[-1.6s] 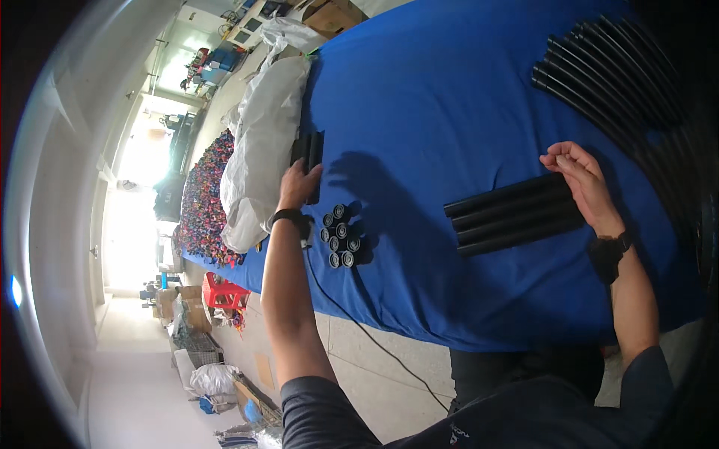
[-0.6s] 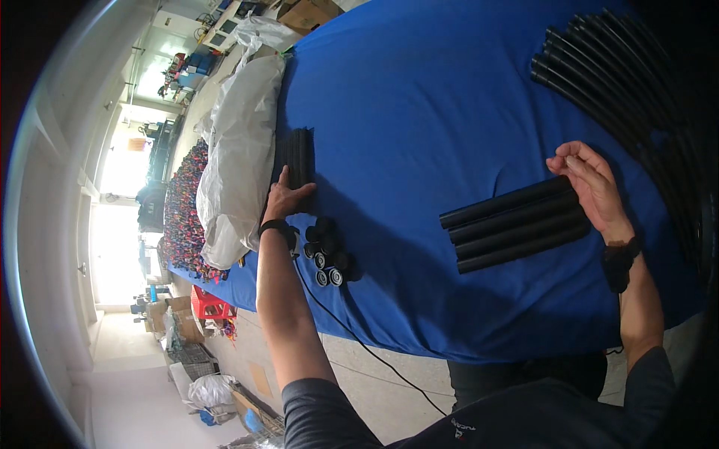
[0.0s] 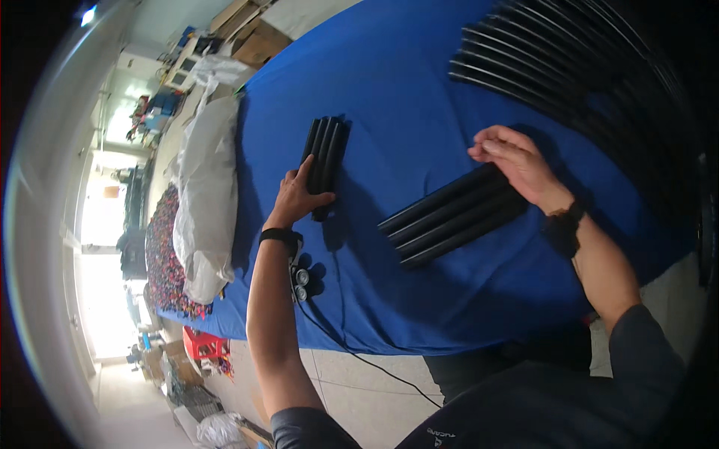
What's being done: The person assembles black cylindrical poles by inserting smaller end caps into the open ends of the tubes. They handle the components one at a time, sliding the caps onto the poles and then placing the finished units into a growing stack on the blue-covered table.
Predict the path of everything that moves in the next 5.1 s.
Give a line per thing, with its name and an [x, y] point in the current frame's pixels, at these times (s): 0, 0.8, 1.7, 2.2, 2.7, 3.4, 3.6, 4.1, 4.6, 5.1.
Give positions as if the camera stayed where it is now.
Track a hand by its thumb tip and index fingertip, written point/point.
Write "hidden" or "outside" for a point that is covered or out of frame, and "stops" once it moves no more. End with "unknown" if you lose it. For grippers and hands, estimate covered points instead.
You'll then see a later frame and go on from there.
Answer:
bunch of four black tubes: [325, 161] [427, 162] [444, 169] [437, 175] [444, 172] [444, 172] [444, 172] [437, 168] [427, 165] [427, 165]
left hand: [331, 198]/[308, 157] [394, 208]/[403, 137] [434, 177]/[417, 138] [354, 178]/[355, 164] [391, 207]/[357, 174] [428, 257]/[423, 214] [354, 195]/[341, 179] [371, 172]/[358, 159] [444, 258]/[423, 198] [434, 258]/[435, 218]
right hand: [488, 141]/[477, 139] [498, 123]/[482, 114] [489, 126]/[473, 114] [490, 126]/[471, 114] [489, 130]/[469, 121] [487, 129]/[468, 119] [493, 120]/[469, 116] [495, 128]/[474, 119] [493, 119]/[474, 111] [489, 123]/[472, 111]

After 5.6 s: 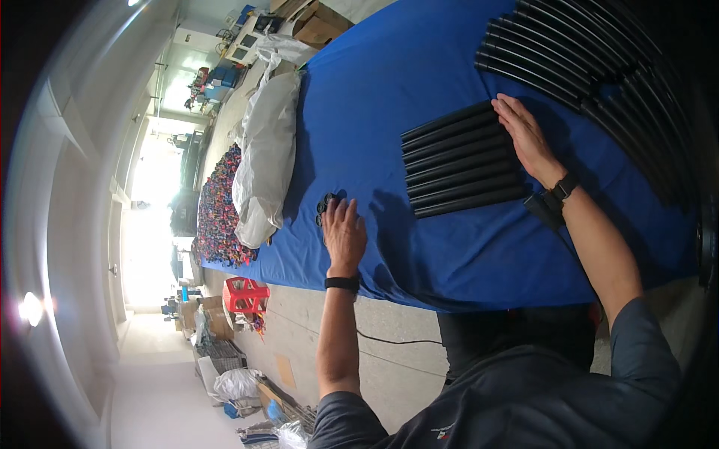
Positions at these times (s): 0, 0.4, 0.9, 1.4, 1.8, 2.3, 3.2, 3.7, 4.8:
black tube: [472, 202] [472, 202] [472, 202] [472, 200] [489, 228] [575, 253] [622, 293] [577, 293] [592, 277]
black round end cap: [341, 222] [341, 222] hidden hidden hidden hidden [514, 311] [525, 308] [497, 272]
left hand: [361, 218]/[354, 200] [347, 229]/[346, 211] [355, 225]/[356, 211] [461, 232]/[463, 204] [453, 245]/[459, 226] [506, 240]/[504, 214] [527, 280]/[545, 266] [555, 314]/[560, 274] [486, 249]/[500, 231]

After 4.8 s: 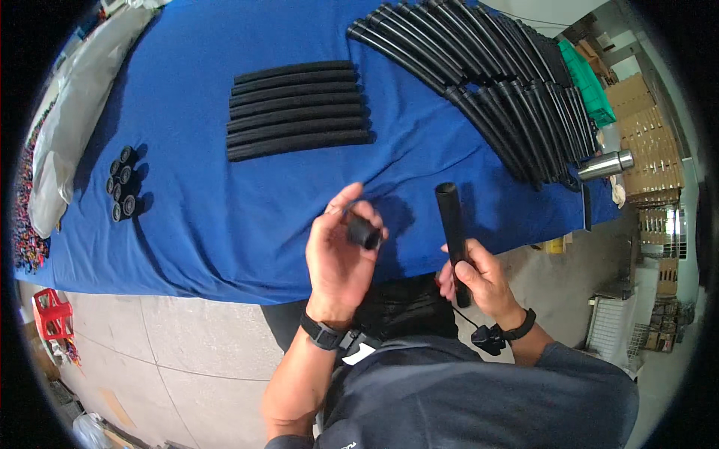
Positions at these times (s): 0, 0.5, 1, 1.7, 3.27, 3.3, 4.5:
black tube: [455, 241] [453, 252] [446, 254] [376, 266] [359, 254] stops
black round end cap: [363, 232] [381, 239] [369, 217] [320, 210] [307, 213] [307, 213] [303, 206]
left hand: [337, 209]/[356, 188] [352, 210]/[391, 216] [336, 184]/[374, 184] [269, 185]/[329, 184] [266, 182]/[300, 191] [267, 182]/[301, 190] [304, 180]/[312, 191]
right hand: [459, 264]/[447, 255] [462, 270]/[442, 264] [456, 269]/[434, 264] [400, 285]/[373, 287] [393, 292]/[380, 286] [394, 292]/[381, 286] [388, 288]/[376, 273]

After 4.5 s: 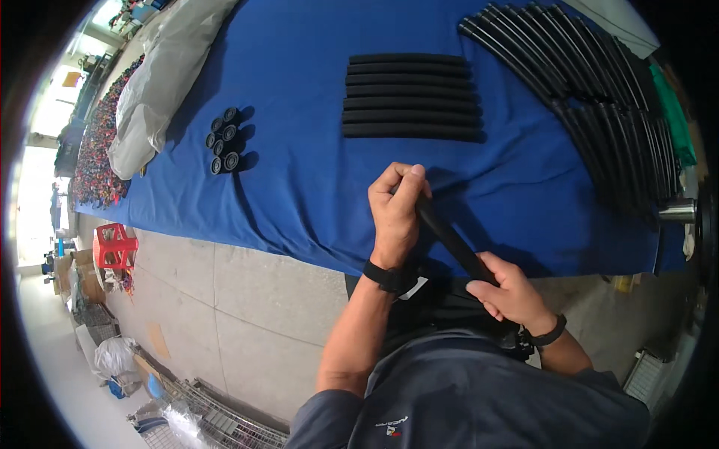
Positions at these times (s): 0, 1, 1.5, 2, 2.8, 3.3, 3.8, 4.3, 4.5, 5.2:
black tube: [453, 244] [461, 243] [469, 228] [461, 241] [456, 241] [441, 235] [440, 233] [459, 229] [450, 236] [447, 234]
black round end cap: [411, 192] [410, 186] [413, 179] [406, 182] [395, 182] [389, 182] [387, 181] [394, 184] stops
left hand: [416, 167]/[421, 179] [426, 172]/[428, 180] [440, 176]/[430, 180] [433, 179]/[426, 177] [418, 174]/[418, 181] [406, 172]/[406, 174] [402, 172]/[401, 171] [410, 173]/[409, 182] stops
right hand: [471, 283]/[463, 267] [499, 274]/[473, 274] [495, 271]/[490, 243] [506, 261]/[477, 270] [494, 265]/[468, 279] [471, 276]/[455, 278] [465, 278]/[470, 259] [487, 266]/[493, 242] [484, 274]/[472, 270] [475, 272]/[471, 267]

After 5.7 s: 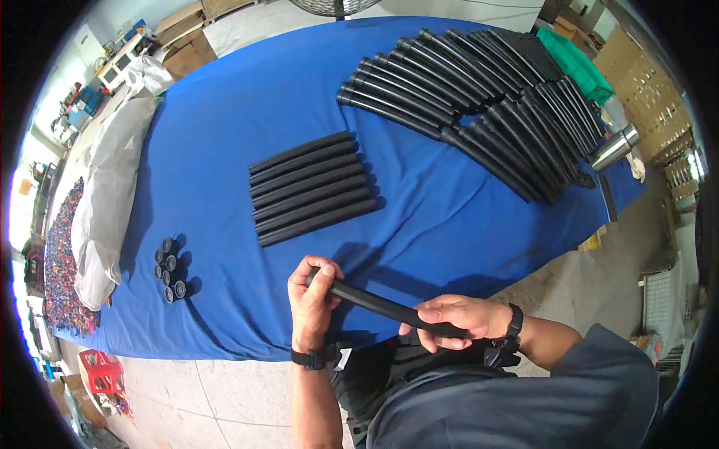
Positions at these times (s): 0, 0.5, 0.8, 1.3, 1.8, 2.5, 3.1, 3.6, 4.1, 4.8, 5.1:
black tube: [383, 306] [382, 305] [380, 295] [384, 306] [371, 302] [482, 55] [479, 54] [436, 66] stops
black tube: [318, 222] [318, 222] [318, 222] [318, 222] [318, 222] [318, 222] [318, 222] [318, 222] [323, 247] [379, 276] [384, 262]
black round end cap: [317, 278] [318, 276] [323, 270] [320, 276] [310, 277] [454, 32] [453, 34] [407, 44] stops
black round end cap: [180, 290] [180, 290] [180, 290] [180, 290] [180, 290] [180, 290] [180, 290] [180, 290] [180, 290] [182, 281] [201, 272]
left hand: [328, 266]/[330, 269] [326, 264]/[330, 270] [330, 259]/[335, 266] [331, 265]/[334, 272] [323, 263]/[325, 268] [315, 264]/[326, 247] [323, 262]/[331, 248] [322, 259]/[336, 279] [335, 260]/[341, 281] [195, 296]/[178, 276] [202, 274]/[193, 274]
right hand: [422, 314]/[410, 333] [426, 306]/[405, 324] [422, 313]/[419, 307] [427, 309]/[418, 330] [405, 324]/[410, 326] [495, 72]/[502, 67] [496, 73]/[502, 71] [400, 212]/[382, 190] [363, 245]/[342, 221] [411, 280]/[403, 262] [413, 274]/[412, 255]

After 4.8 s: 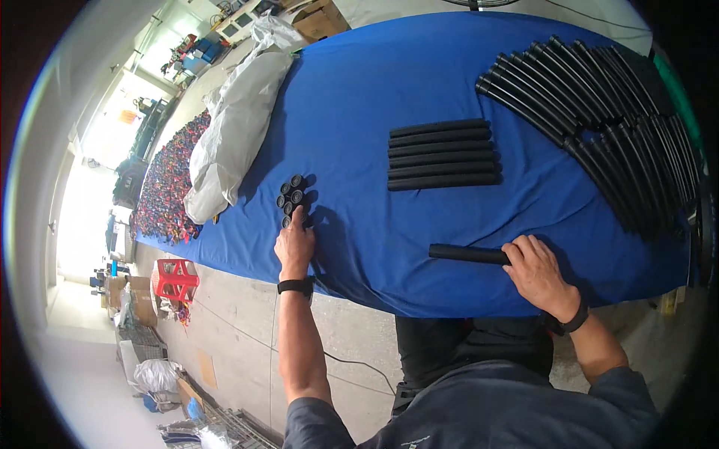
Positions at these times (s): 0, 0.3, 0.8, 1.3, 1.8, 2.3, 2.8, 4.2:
black tube: [483, 256] [491, 244] [526, 254] [519, 262] [517, 261] [510, 261] [534, 241] [523, 261]
black round end cap: [300, 216] [324, 210] [480, 248] [479, 263] [473, 260] [474, 260] [484, 251] [479, 262]
left hand: [309, 230]/[298, 210] [325, 212]/[316, 210] [499, 253]/[507, 227] [509, 279]/[517, 249] [503, 280]/[514, 247] [503, 276]/[514, 246] [512, 254]/[518, 227] [506, 278]/[519, 243]
right hand: [509, 269]/[507, 249] [512, 263]/[516, 246] [539, 281]/[547, 258] [535, 280]/[542, 258] [537, 285]/[540, 261] [524, 279]/[521, 256] [566, 238]/[556, 238] [535, 283]/[541, 251]

